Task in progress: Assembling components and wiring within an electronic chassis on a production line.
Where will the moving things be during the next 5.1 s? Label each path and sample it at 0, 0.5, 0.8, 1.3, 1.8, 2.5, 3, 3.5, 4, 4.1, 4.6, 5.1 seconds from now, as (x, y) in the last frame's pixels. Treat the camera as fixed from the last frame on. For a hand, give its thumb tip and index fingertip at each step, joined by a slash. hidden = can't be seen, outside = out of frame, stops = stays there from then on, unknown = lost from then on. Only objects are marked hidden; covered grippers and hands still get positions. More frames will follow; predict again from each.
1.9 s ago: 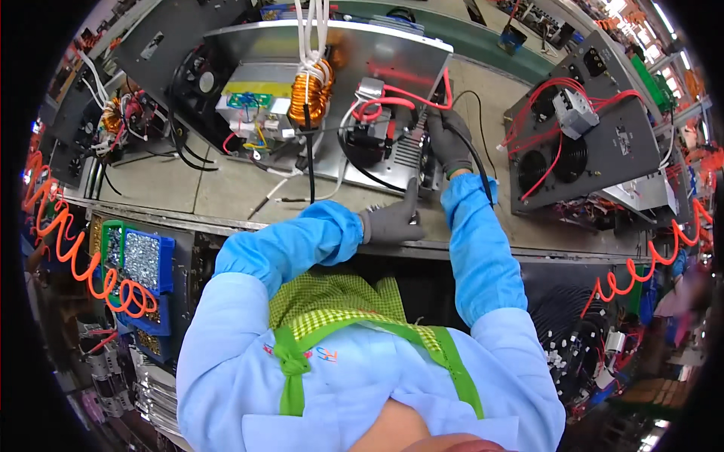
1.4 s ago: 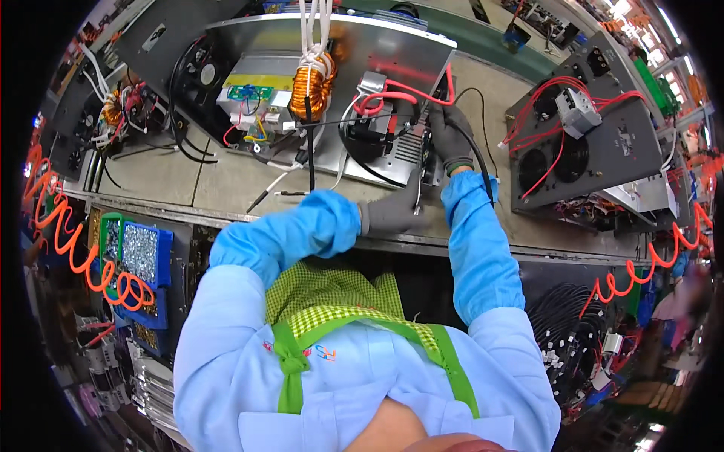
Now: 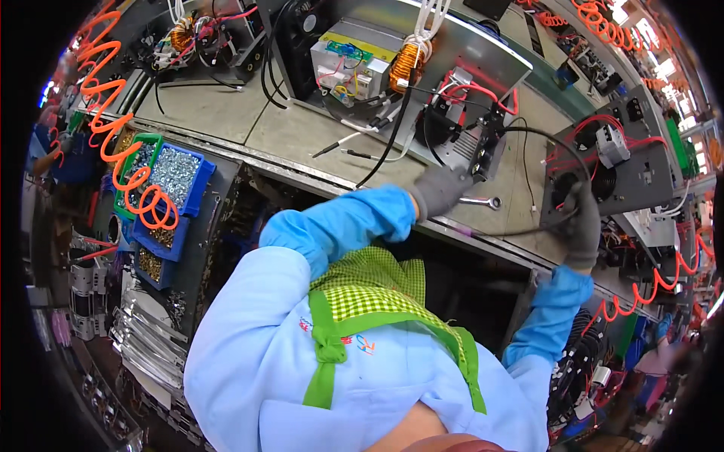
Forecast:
thick black cable: (586, 175) (565, 174) (519, 170) (478, 144) (455, 159) (439, 150) stops
pair of white sleeved cables: (436, 11) (436, 11) (436, 11) (436, 11) (436, 11) (524, 72) (518, 68) (485, 70) (490, 73) stops
left hand: (459, 197)/(468, 186) (426, 146)/(440, 138) (347, 174)/(358, 164) (464, 158)/(463, 143) (432, 165)/(437, 151) (515, 75)/(521, 43) (504, 99)/(505, 74) (432, 185)/(433, 178) (470, 167)/(472, 162) (470, 163)/(471, 158) (482, 148)/(484, 150) (483, 154)/(485, 159)
right hand: (586, 184)/(574, 193) (584, 157)/(572, 160) (534, 148)/(525, 156) (429, 157)/(433, 148) (498, 11)/outside (564, 136)/(571, 133) (547, 133)/(531, 133) (503, 141)/(500, 143) (498, 144)/(497, 146) stops

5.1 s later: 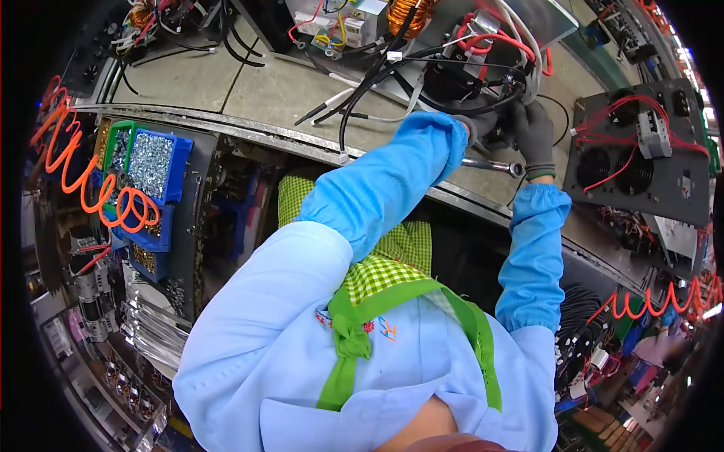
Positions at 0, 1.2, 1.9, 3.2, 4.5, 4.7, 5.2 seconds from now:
pair of white sleeved cables: (518, 25) (512, 16) (507, 11) (490, 25) (491, 27) (500, 29) (501, 21)
left hand: (501, 111)/(503, 116) (490, 107)/(493, 114) (504, 104)/(507, 103) (489, 94)/(486, 96) (491, 93)/(491, 101) (494, 87)/(492, 91) (502, 104)/(497, 97)
right hand: (515, 105)/(519, 102) (513, 99)/(527, 100) (508, 90)/(528, 97) (503, 90)/(521, 88) (498, 90)/(526, 89) (505, 96)/(530, 96) (506, 92)/(528, 90)

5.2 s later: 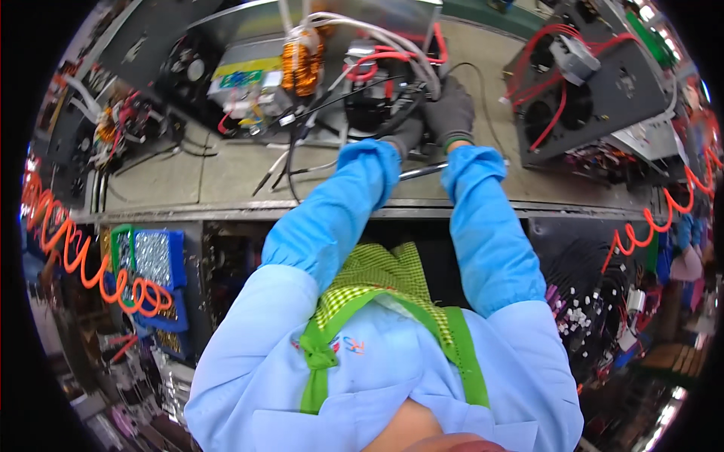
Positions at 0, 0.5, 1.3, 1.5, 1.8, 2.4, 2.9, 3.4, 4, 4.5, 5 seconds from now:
silver combination wrench: (417, 173) (416, 172) (381, 181) (405, 167) (416, 152) (421, 159) (424, 147) (425, 164) (420, 141) (424, 161) (425, 166)
pair of white sleeved cables: (387, 36) (388, 28) (394, 27) (398, 23) (395, 26) (397, 25) (393, 31) (395, 36) (394, 40) (396, 37) (391, 34)
left hand: (430, 108)/(425, 103) (411, 193)/(414, 181) (387, 188)/(392, 195) (416, 163)/(418, 156) (438, 159)/(437, 156) (449, 174)/(438, 175) (457, 143)/(446, 148) (440, 214)/(435, 158) (444, 140)/(442, 143) (442, 208)/(423, 152) (441, 201)/(424, 144)

